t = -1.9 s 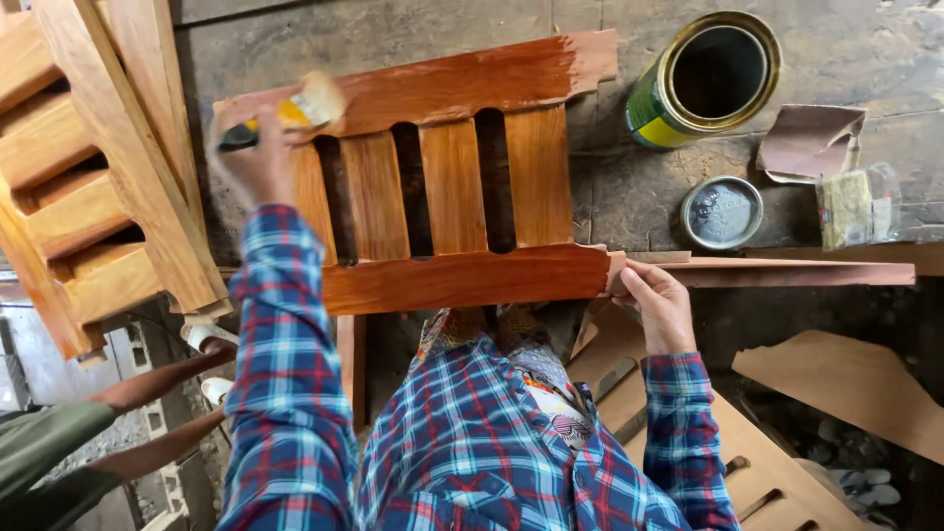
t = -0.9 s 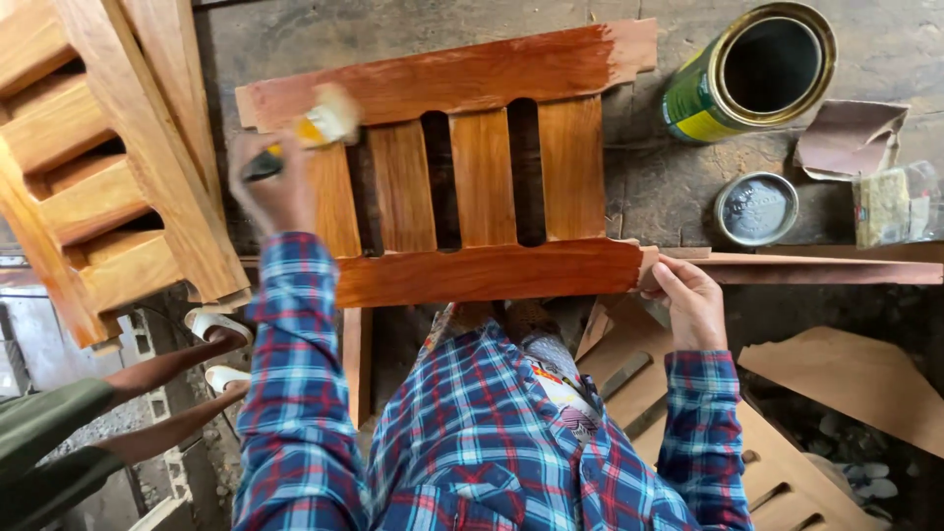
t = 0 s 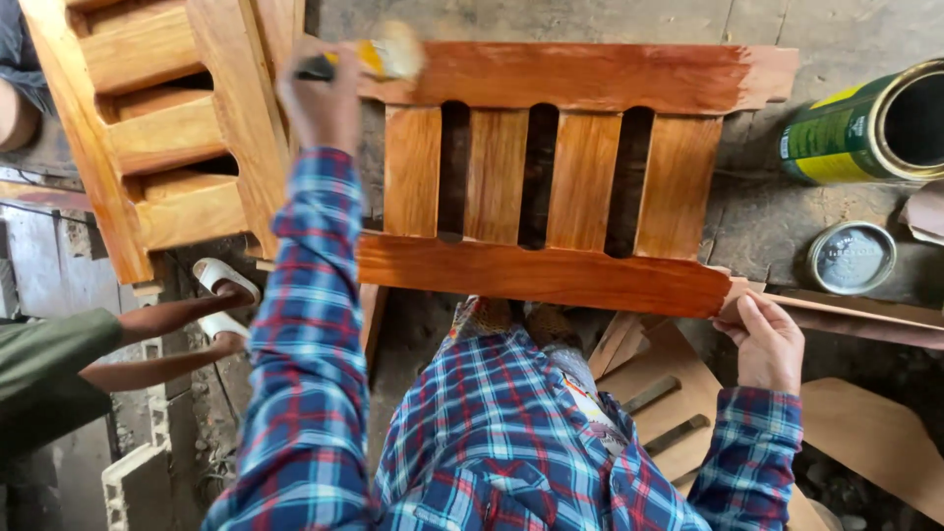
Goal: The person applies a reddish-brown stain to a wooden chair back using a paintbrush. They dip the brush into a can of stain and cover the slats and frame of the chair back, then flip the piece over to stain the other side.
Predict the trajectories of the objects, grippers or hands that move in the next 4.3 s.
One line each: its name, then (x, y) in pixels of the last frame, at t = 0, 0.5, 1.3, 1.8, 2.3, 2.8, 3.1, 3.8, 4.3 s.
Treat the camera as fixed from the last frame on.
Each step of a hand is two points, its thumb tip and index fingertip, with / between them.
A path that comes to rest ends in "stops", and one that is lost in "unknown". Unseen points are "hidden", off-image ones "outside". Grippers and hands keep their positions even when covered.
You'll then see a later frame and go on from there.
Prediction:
yellow-handled paintbrush: (364, 60) (441, 86) (407, 101) (701, 55) (691, 70) (656, 80) (737, 66) (385, 89) (447, 97)
left hand: (352, 48)/(349, 62) (446, 70)/(444, 85) (399, 101)/(394, 111) (697, 37)/(676, 58) (681, 57)/(668, 72) (648, 67)/(642, 61) (729, 57)/(718, 59) (371, 78)/(370, 83) (437, 97)/(435, 108)

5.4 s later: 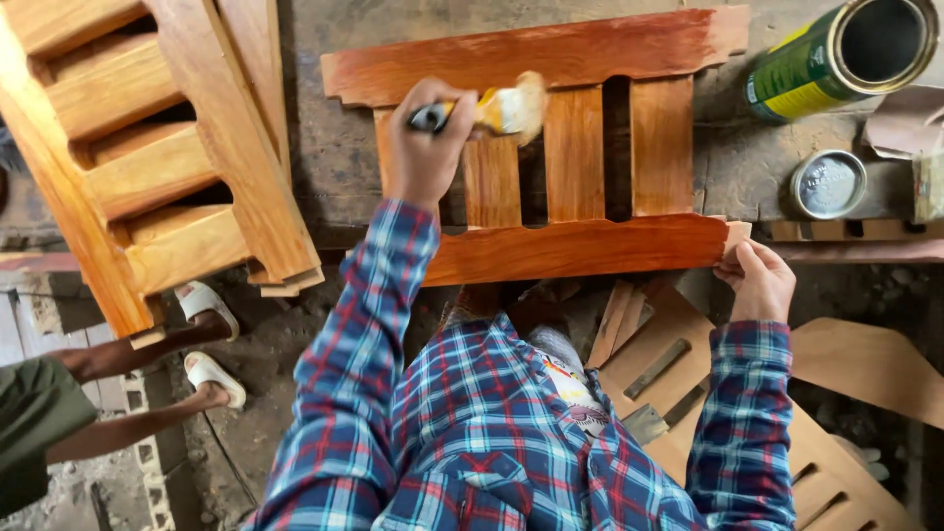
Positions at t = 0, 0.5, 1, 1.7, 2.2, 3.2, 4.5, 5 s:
yellow-handled paintbrush: (482, 111) (486, 199) (424, 204) (424, 212) (663, 192) (706, 63) (631, 103) (543, 93)
reddish-brown stained slatted chair back: (534, 152) (532, 153) (533, 156) (533, 156) (507, 160) (530, 147) (520, 159) (524, 156)
left hand: (470, 101)/(463, 118) (489, 206)/(483, 208) (433, 202)/(425, 210) (430, 214)/(421, 219) (663, 207)/(665, 204) (723, 61)/(713, 66) (642, 107)/(628, 119) (543, 101)/(535, 108)

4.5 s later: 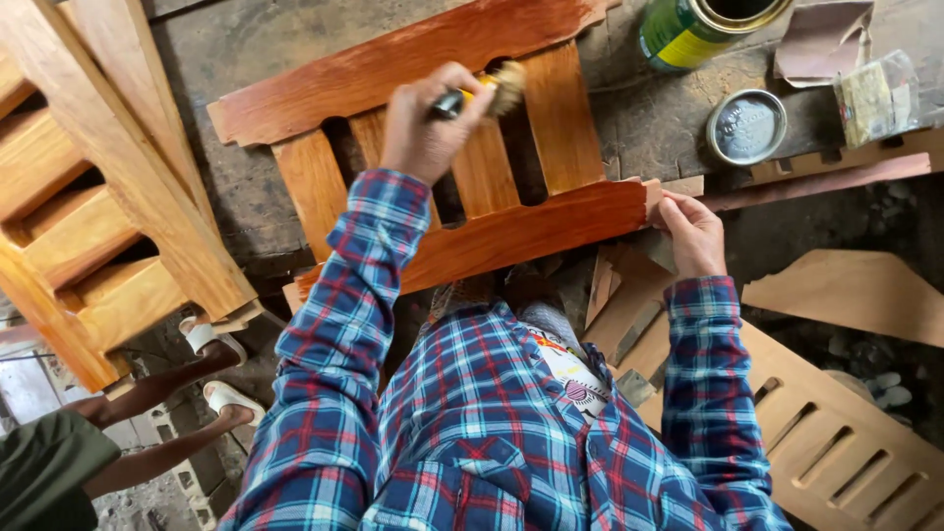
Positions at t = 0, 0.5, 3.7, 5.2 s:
yellow-handled paintbrush: (479, 93) (397, 98) outside outside
reddish-brown stained slatted chair back: (435, 155) (440, 150) hidden (104, 526)
left hand: (492, 95)/(481, 109) (401, 106)/(392, 115) outside outside

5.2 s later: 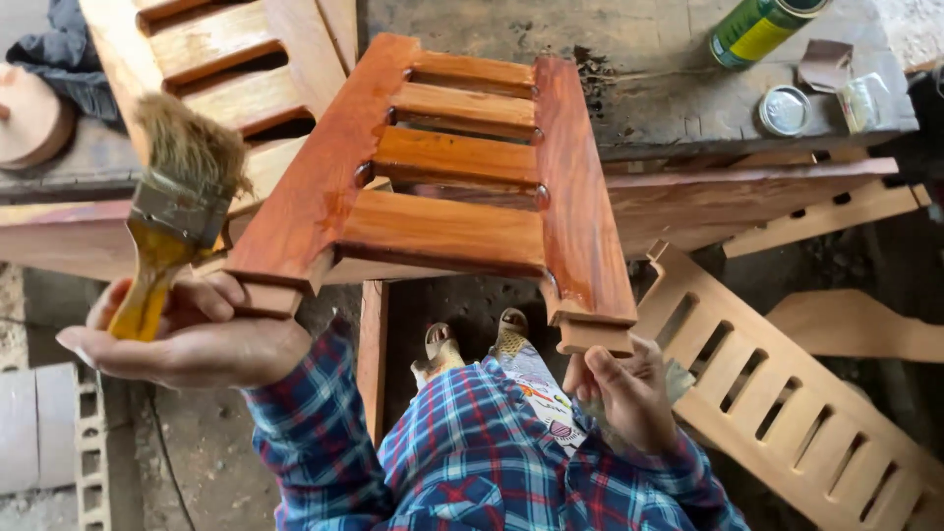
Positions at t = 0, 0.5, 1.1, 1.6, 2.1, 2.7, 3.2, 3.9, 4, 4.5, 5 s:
yellow-handled paintbrush: (167, 229) (273, 286) (486, 115) (507, 119) (482, 93) (429, 96) (554, 125) (451, 112) (415, 98) (488, 49) (502, 8)
reddish-brown stained slatted chair back: (454, 170) (455, 199) (471, 181) (470, 168) (468, 176) stops
left hand: (79, 350)/(145, 294) (188, 307)/(228, 307) (476, 96)/(466, 115) (492, 97)/(485, 117) (485, 76)/(477, 96) (427, 78)/(422, 100) (565, 137)/(561, 134) (434, 92)/(429, 110) (404, 77)/(399, 96) (468, 23)/(461, 41) outside/(481, 7)
right hand: (596, 353)/(567, 356) (556, 385)/(545, 390) (555, 370)/(553, 379) (566, 338)/(576, 354) (558, 342)/(569, 361) (559, 344)/(585, 354) (563, 334)/(571, 339) (571, 326)/(578, 341) (570, 326)/(578, 341) (569, 322)/(591, 340) (573, 325)/(580, 340)

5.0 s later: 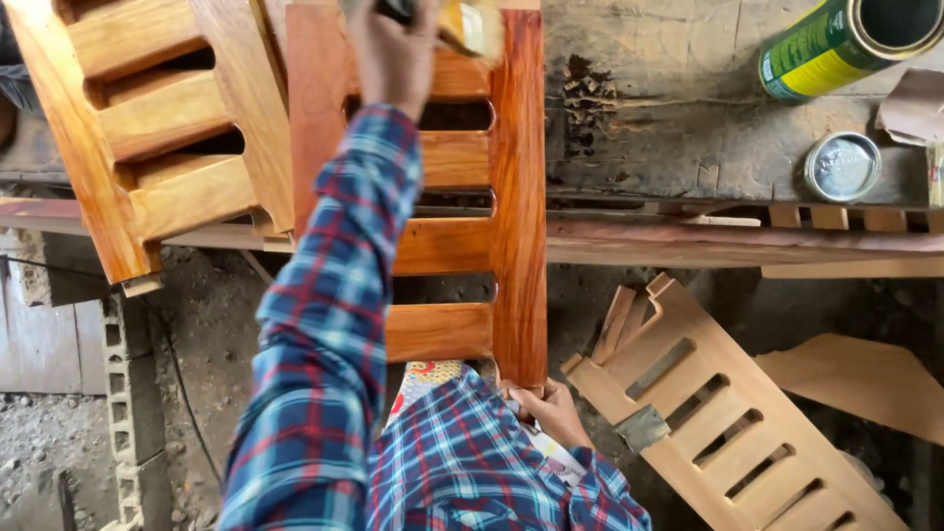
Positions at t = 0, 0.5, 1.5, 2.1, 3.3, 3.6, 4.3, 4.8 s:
yellow-handled paintbrush: (447, 18) (195, 91) (284, 381) (216, 438) (267, 512) outside (359, 495) (341, 525)
reddish-brown stained slatted chair back: (423, 199) (427, 192) (426, 190) (415, 204) (391, 244) (366, 245) (335, 262) (310, 280)
left hand: outside/(418, 16) (163, 67)/(167, 87) (222, 365)/(270, 374) (142, 416)/(153, 421) (267, 440)/(280, 460) outside (338, 525)/(339, 523) outside
right hand: (513, 386)/(518, 404) (517, 387)/(526, 404) (518, 383)/(525, 409) (525, 401)/(527, 417) (548, 408)/(570, 445) (560, 409)/(529, 428) (574, 403)/(520, 394) (568, 414)/(507, 440)

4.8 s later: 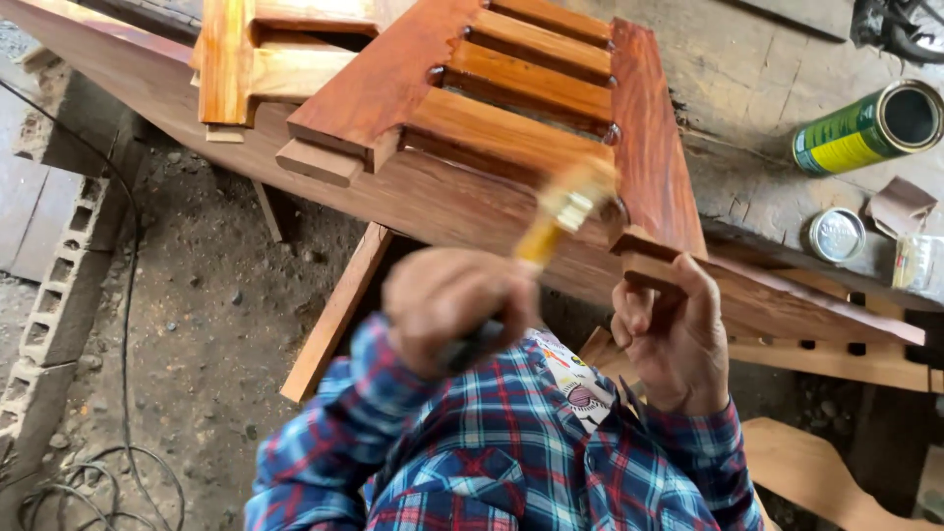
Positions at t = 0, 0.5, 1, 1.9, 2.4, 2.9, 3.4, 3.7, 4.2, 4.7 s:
yellow-handled paintbrush: (538, 246) (479, 279) (460, 301) (275, 218) (429, 273) (401, 273) (500, 184) (514, 173) (535, 157) (419, 118)
reddish-brown stained slatted chair back: (516, 96) (513, 101) (485, 106) (440, 106) (438, 109) (455, 114) (489, 130) (516, 113) (506, 115) (505, 105)
left hand: (538, 280)/(539, 274) (444, 298)/(451, 305) (417, 313)/(419, 325) (290, 259)/(282, 242) (418, 312)/(412, 302) (376, 310)/(361, 294) (516, 207)/(484, 204) (530, 164)/(495, 150) (559, 171)/(514, 177) (445, 122)/(397, 135)
right hand: (690, 254)/(623, 275) (671, 276)/(621, 292) (635, 271)/(594, 297) (519, 285)/(479, 296) (553, 277)/(503, 293) (537, 299)/(499, 308) (529, 329)/(527, 372) (545, 330)/(529, 349) (542, 328)/(534, 365) (543, 330)/(537, 358)

